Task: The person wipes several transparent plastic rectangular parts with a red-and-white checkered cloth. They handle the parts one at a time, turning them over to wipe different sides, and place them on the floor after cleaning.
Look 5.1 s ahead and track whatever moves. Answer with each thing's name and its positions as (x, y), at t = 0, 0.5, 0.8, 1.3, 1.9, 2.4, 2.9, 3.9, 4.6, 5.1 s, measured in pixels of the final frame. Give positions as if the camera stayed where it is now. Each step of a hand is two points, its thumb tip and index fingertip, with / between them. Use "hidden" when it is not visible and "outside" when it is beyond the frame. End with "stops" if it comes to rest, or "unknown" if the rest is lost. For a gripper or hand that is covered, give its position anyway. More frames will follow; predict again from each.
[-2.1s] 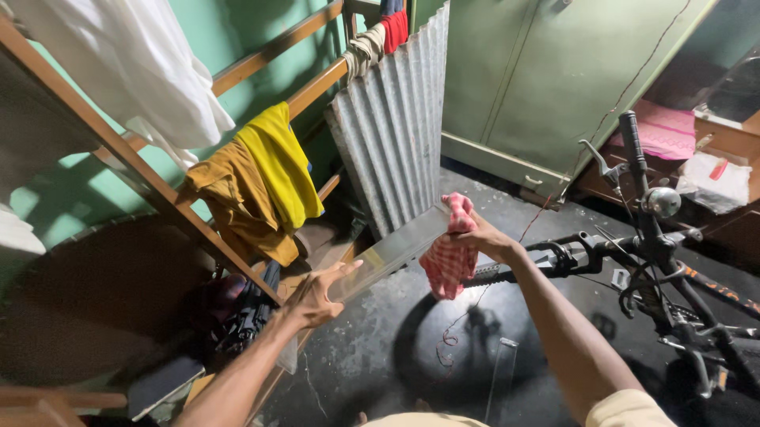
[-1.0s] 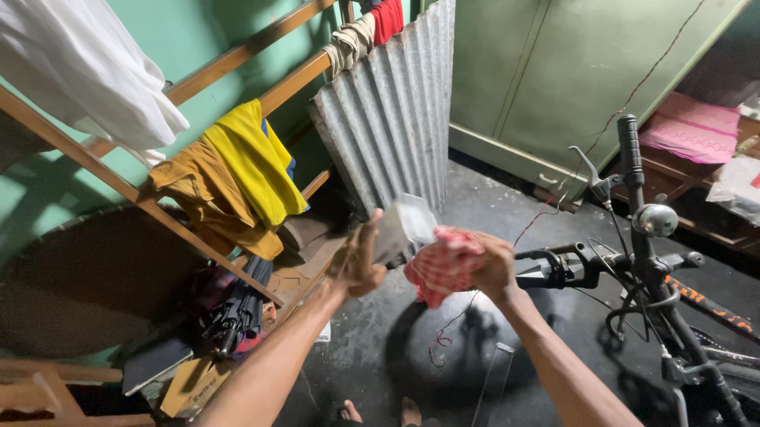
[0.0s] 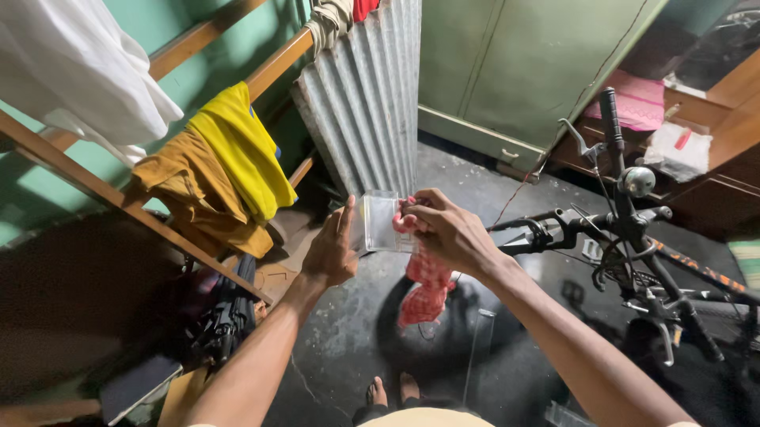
red-and-white checkered cloth: (425, 273) (413, 271) (437, 251) (422, 256) (431, 229) (424, 220) (418, 181) (437, 188) (439, 170) (453, 190)
long clear plastic tray: (380, 225) (377, 236) (382, 232) (390, 223) (375, 259) (412, 249) (406, 256) (417, 263) (414, 265) (422, 265)
left hand: (347, 252)/(348, 198) (346, 252)/(353, 203) (347, 261)/(356, 206) (364, 252)/(370, 198) (369, 200)/(351, 168) (401, 169)/(389, 145) (392, 171)/(374, 163) (409, 178)/(389, 176) (408, 204)/(390, 190) (420, 212)/(409, 192)
right hand: (421, 236)/(410, 216) (427, 249)/(415, 245) (438, 228)/(427, 206) (411, 188)/(410, 177) (433, 193)/(443, 184) (402, 170)/(398, 157) (433, 156)/(424, 149) (457, 149)/(450, 140) (437, 123)/(426, 114) (438, 136)/(441, 136)

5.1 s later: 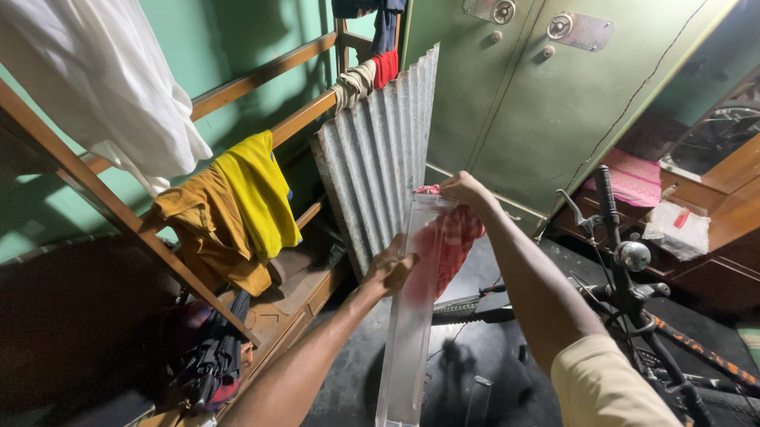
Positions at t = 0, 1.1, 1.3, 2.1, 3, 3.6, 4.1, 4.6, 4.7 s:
red-and-white checkered cloth: (449, 241) (478, 232) (475, 228) (413, 278) (395, 318) (426, 335) (425, 305) (429, 401) (435, 394)
long clear plastic tray: (412, 311) (419, 311) (403, 314) (397, 321) (389, 328) (402, 344) (402, 352) (396, 382) (402, 399)
left hand: (414, 258)/(406, 239) (430, 248)/(416, 233) (409, 253)/(391, 240) (391, 256)/(383, 247) (379, 263)/(370, 255) (399, 274)/(401, 277) (389, 266)/(407, 264) (394, 294)/(406, 294) (403, 311)/(416, 313)
right hand: (437, 189)/(440, 190) (467, 174)/(457, 164) (454, 143)/(449, 136) (391, 233)/(390, 231) (381, 267)/(374, 250) (404, 291)/(401, 293) (445, 260)/(441, 246) (442, 343)/(429, 332) (452, 314)/(445, 301)

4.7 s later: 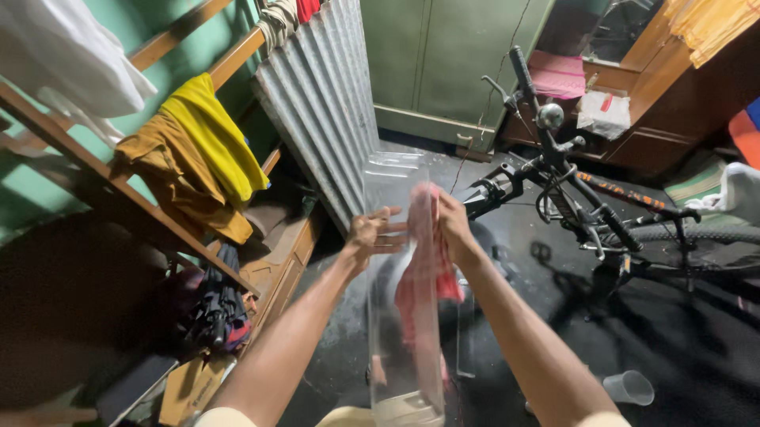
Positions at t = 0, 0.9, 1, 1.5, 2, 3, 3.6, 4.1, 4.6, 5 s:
red-and-white checkered cloth: (427, 267) (475, 383) (499, 421) outside outside (460, 425) (473, 411) (503, 392) (509, 361) (509, 357)
long clear plastic tray: (403, 291) (356, 232) (370, 236) (440, 371) (452, 373) (490, 328) (483, 327) stops
left hand: (385, 210)/(397, 213) (307, 190)/(316, 187) (325, 205)/(333, 201) (428, 307)/(427, 316) (454, 315)/(453, 321) (436, 344)/(445, 328) (456, 363)/(468, 344) (507, 385)/(510, 377) (509, 343)/(512, 341) (509, 339)/(506, 334)
right hand: (426, 199)/(419, 192) (491, 321)/(478, 320) (534, 342)/(512, 358) outside outside (477, 370)/(467, 371) (501, 376)/(501, 374) (525, 375)/(519, 370) (571, 390)/(572, 388) (537, 368)/(536, 363)

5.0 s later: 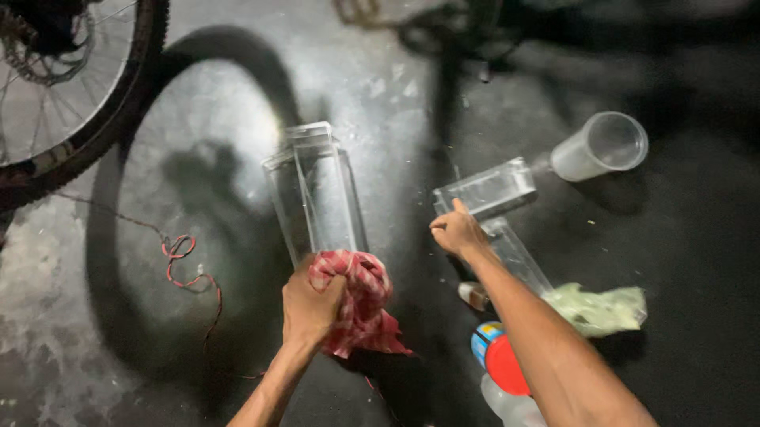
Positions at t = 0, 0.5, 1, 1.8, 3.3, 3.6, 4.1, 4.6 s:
red-and-white checkered cloth: (359, 302) (357, 336) outside hidden hidden hidden hidden hidden
short clear plastic tray: (484, 191) (477, 202) (516, 270) hidden hidden hidden hidden hidden
left hand: (339, 272)/(334, 258) (322, 320)/(324, 316) (373, 362)/(389, 377) unknown
right hand: (438, 230)/(435, 220) (454, 221)/(455, 219) (574, 408)/(552, 365) unknown

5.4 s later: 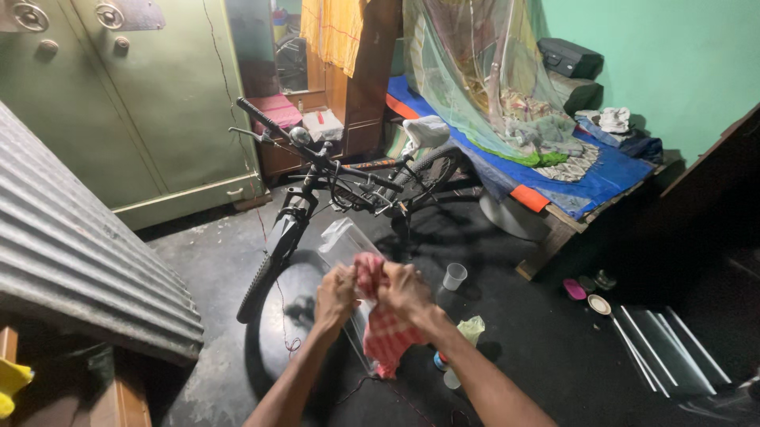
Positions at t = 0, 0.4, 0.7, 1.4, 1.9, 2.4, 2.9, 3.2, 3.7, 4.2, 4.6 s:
red-and-white checkered cloth: (386, 323) (388, 339) (398, 345) (403, 357) (513, 363) outside outside (519, 365) (372, 319) (348, 320) (333, 335)
short clear plastic tray: (350, 255) (362, 244) (362, 254) (383, 266) (496, 298) (620, 378) (550, 338) (474, 312) (350, 286) (317, 320) (313, 342)
left hand: (353, 269)/(356, 280) (368, 261)/(373, 272) (360, 260)/(366, 275) (385, 279)/(389, 284) (493, 291)/(484, 292) (619, 361)/(611, 358) (554, 319)/(539, 319) (468, 297)/(458, 301) (337, 270)/(355, 274) (288, 287)/(316, 286) (282, 314)/(310, 314)
right hand: (376, 282)/(381, 275) (379, 263)/(382, 249) (391, 289)/(388, 271) (405, 284)/(404, 274) (608, 325)/(600, 323) outside outside/(678, 418) (532, 321)/(524, 314) (377, 279)/(375, 268) (344, 292)/(336, 277) (318, 316)/(311, 303)

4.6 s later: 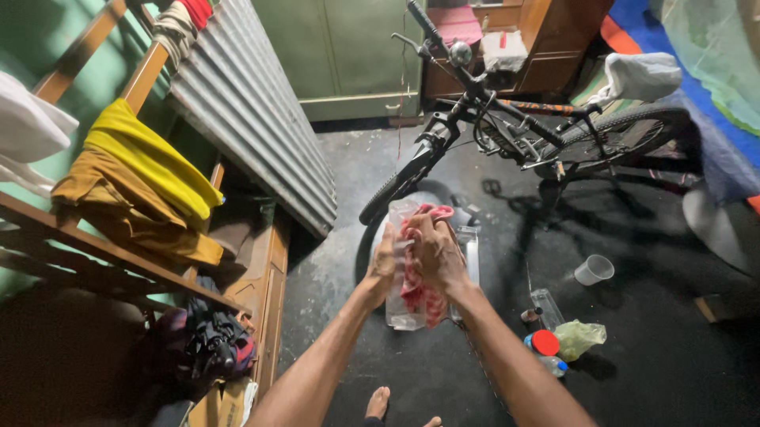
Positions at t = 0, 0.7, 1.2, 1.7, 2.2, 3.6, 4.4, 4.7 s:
red-and-white checkered cloth: (422, 267) (469, 245) (407, 291) (393, 263) (399, 265) (447, 234) (450, 272) (458, 270)
short clear plastic tray: (404, 264) (428, 235) (409, 205) (383, 200) (412, 225) (429, 199) (406, 201) (448, 212)
left hand: (385, 227)/(410, 239) (419, 205)/(427, 221) (391, 182)/(404, 185) (360, 171)/(395, 172) (395, 188)/(425, 192) (436, 225)/(422, 178) (421, 232)/(424, 201) (439, 231)/(438, 187)
right hand: (415, 243)/(412, 229) (429, 213)/(434, 204) (411, 262)/(396, 255) (381, 207)/(367, 182) (414, 193)/(415, 185) (449, 158)/(437, 162) (454, 199)/(447, 221) (483, 188)/(473, 211)

